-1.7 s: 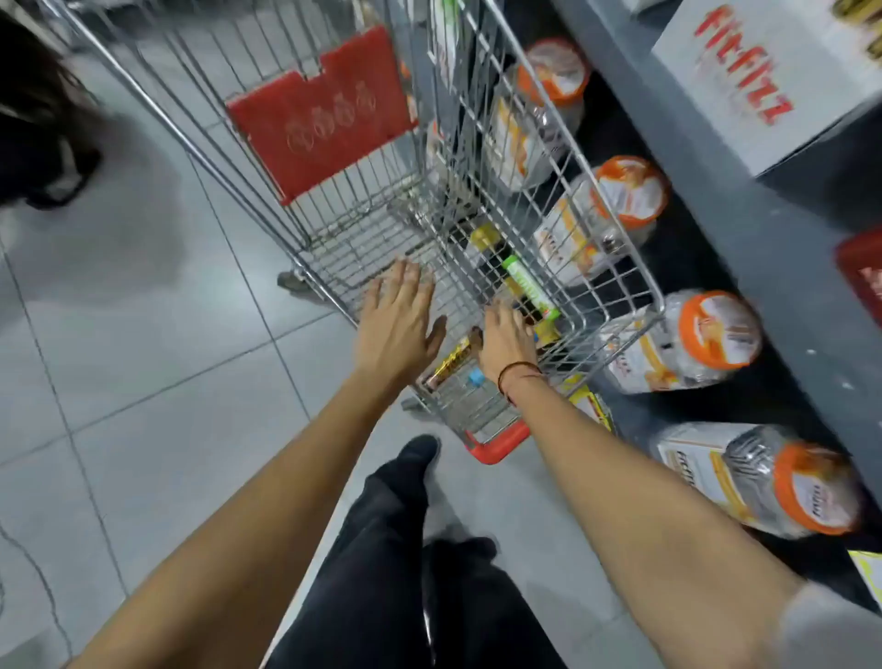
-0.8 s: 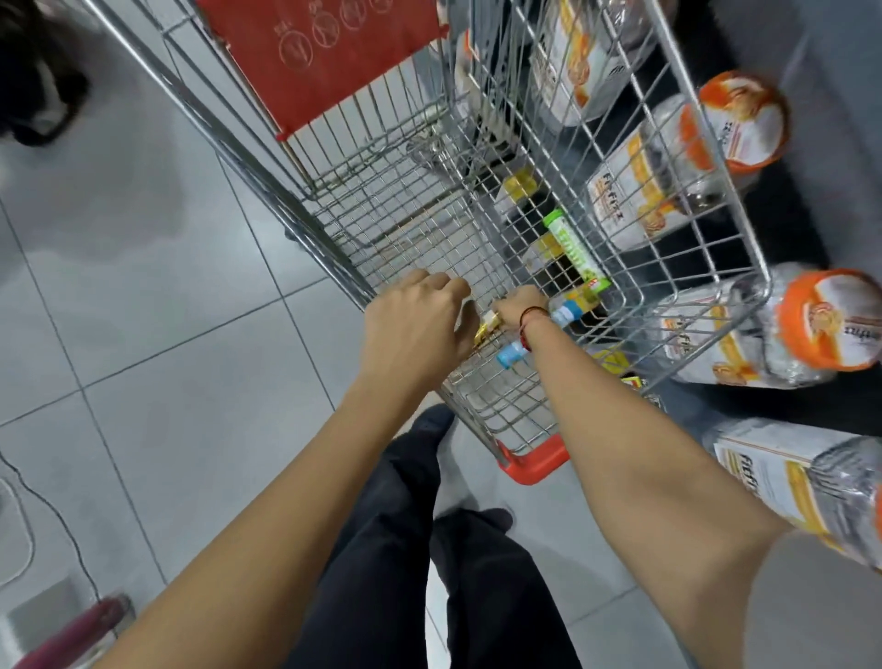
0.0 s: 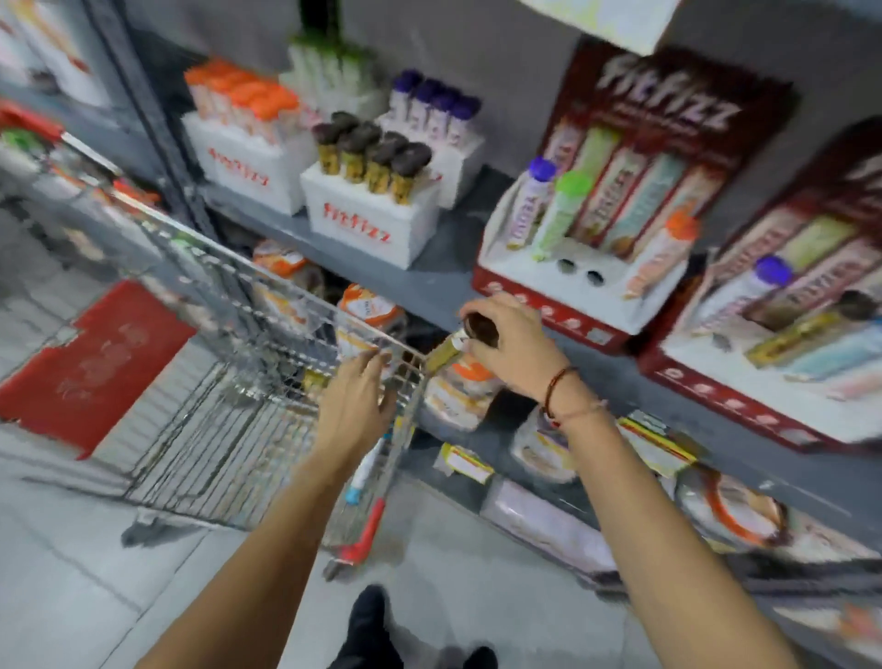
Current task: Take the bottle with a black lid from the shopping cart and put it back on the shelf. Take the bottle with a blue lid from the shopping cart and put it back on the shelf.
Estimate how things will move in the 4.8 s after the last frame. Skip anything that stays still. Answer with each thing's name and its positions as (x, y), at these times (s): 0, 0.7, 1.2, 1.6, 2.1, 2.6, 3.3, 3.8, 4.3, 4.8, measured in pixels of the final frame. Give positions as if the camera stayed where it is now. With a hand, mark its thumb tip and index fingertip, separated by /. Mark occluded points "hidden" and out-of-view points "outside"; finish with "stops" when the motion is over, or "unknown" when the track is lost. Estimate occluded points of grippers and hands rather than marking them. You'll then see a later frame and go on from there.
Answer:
gold tube with black lid: (458, 343) (769, 371) (748, 362) (693, 307) (595, 221) (580, 233) (574, 239) stops
left hand: (387, 386)/(382, 356) (585, 393)/(587, 364) (582, 393)/(591, 359) (539, 367)/(537, 330) (508, 353)/(506, 314) (512, 352)/(507, 317) (376, 358)/(370, 333) (277, 465)/(268, 446) (279, 478)/(276, 476) (279, 476)/(279, 479)
right hand: (470, 345)/(460, 317) (778, 358)/(780, 324) (778, 313)/(792, 332) (717, 249)/(735, 271) (606, 172)/(632, 182) (581, 197)/(608, 209) (469, 279)/(477, 274) (347, 418)/(354, 410) (360, 442)/(374, 438) (363, 441)/(376, 448)

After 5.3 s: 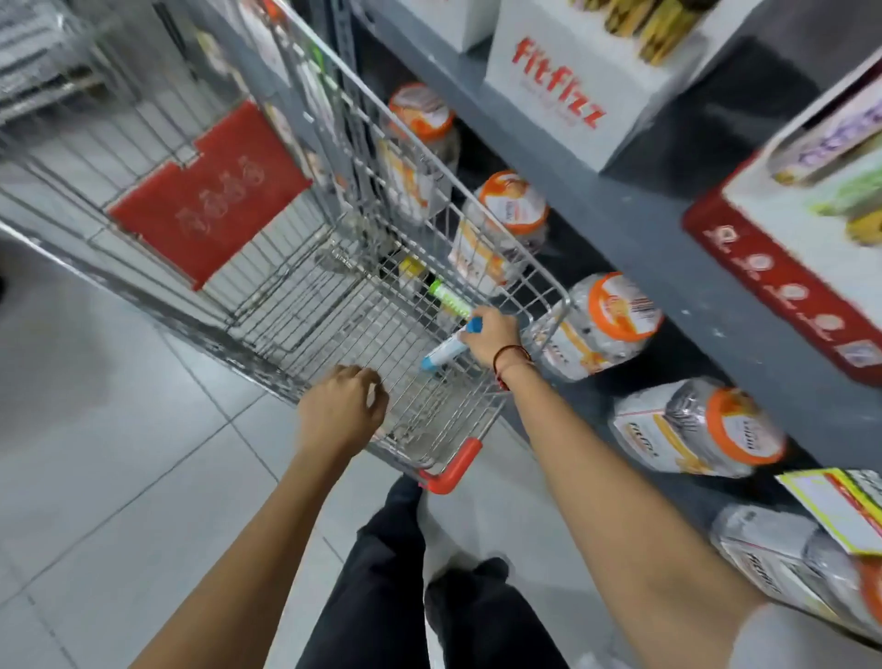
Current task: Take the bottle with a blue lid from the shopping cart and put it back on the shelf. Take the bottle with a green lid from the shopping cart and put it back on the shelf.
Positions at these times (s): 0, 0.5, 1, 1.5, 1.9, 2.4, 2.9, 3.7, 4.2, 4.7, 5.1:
light blue tube with blue lid: (452, 345) (690, 324) outside outside outside outside outside outside outside stops
left hand: (380, 390)/(376, 390) (518, 355)/(521, 323) (755, 401)/(797, 365) (731, 403)/(793, 365) (741, 401)/(796, 362) (717, 364)/(765, 321) (714, 361)/(759, 315) (709, 362)/(751, 315) (709, 362)/(754, 315) (673, 333)/(700, 287) (451, 310)/(451, 275)
right hand: (463, 331)/(472, 318) (704, 314)/(714, 278) outside outside outside outside outside outside outside outside (618, 244)/(616, 237)

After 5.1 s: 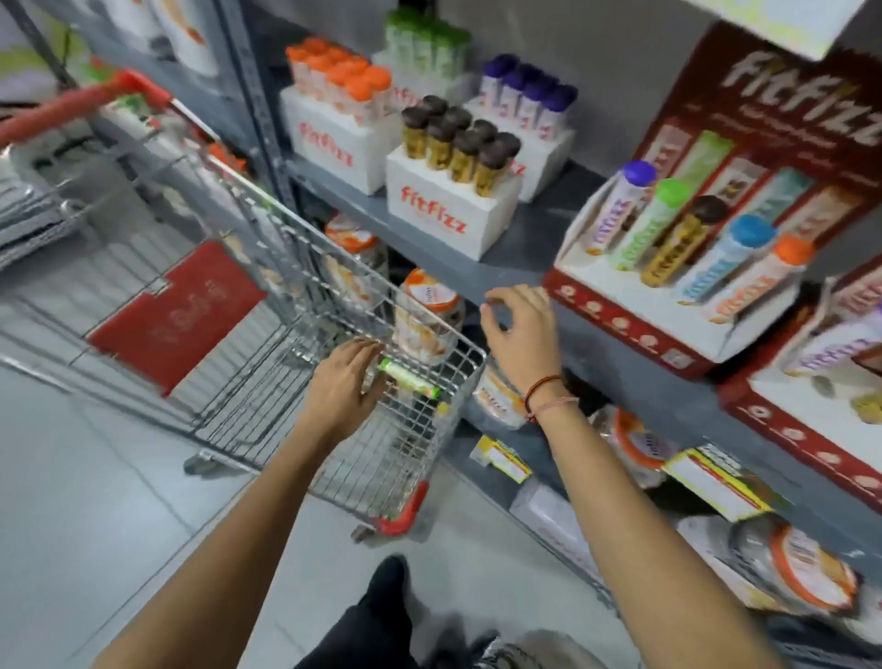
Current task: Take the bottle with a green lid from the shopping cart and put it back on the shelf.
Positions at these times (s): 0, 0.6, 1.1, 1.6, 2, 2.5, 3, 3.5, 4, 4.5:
green tube with green lid: (411, 379) (411, 379) (393, 381) (374, 386) (419, 381) (636, 369) outside outside outside outside
left hand: (384, 371)/(381, 345) (326, 429)/(322, 413) (328, 431)/(322, 426) (330, 435)/(324, 429) (358, 420)/(359, 409) (537, 385)/(543, 357) (701, 458)/(731, 412) (680, 464)/(718, 415) stops
right hand: (490, 306)/(489, 302) (396, 408)/(404, 396) (395, 389)/(404, 380) (364, 385)/(379, 349) (404, 354)/(411, 333) (649, 355)/(657, 328) outside outside outside outside

